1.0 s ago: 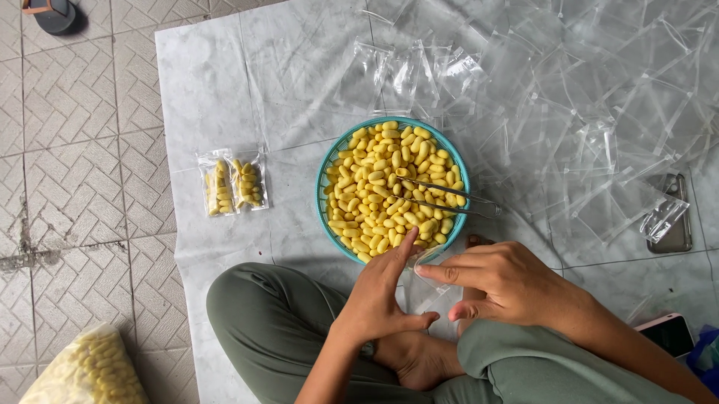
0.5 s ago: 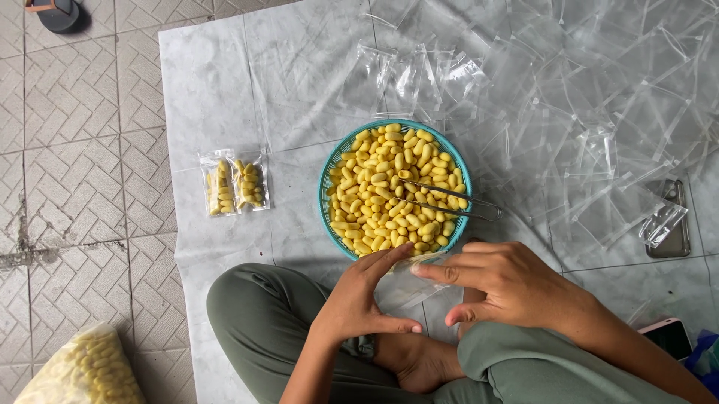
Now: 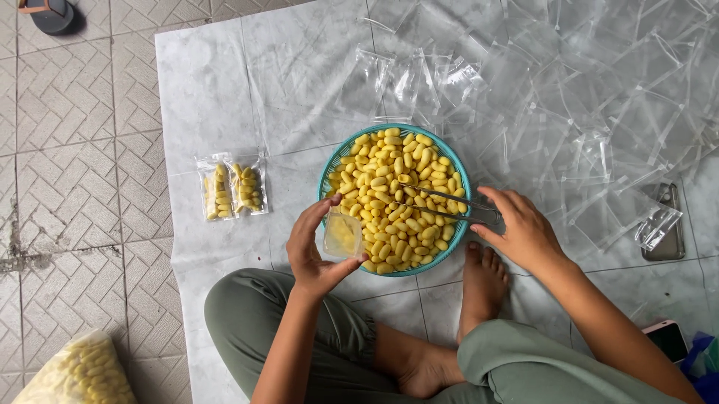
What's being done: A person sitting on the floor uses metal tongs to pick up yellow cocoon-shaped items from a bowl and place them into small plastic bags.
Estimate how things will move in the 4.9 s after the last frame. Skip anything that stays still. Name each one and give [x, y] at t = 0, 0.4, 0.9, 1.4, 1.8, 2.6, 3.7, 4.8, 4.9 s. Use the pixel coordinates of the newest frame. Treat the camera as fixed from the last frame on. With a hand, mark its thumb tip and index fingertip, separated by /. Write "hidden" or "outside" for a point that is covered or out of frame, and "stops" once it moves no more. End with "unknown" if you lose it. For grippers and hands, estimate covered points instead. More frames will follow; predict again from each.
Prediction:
metal tongs: [449, 204] [466, 194] [460, 195] [461, 233] [499, 230] [491, 242] [495, 230] [468, 215] [469, 214]
small clear plastic bag: [343, 235] [364, 241] [372, 231] stops
yellow cocoon: hidden hidden hidden hidden [441, 233] [391, 237] hidden hidden hidden
left hand: [370, 255]/[327, 203] [386, 268]/[348, 214] [387, 251]/[355, 209] [384, 252]/[353, 215] stops
right hand: [475, 229]/[481, 189] [490, 218]/[498, 197] [492, 214]/[495, 197] [500, 252]/[498, 223] [532, 237]/[531, 218] [536, 255]/[535, 225] [546, 243]/[546, 233] [484, 223]/[496, 219] [485, 223]/[497, 219]

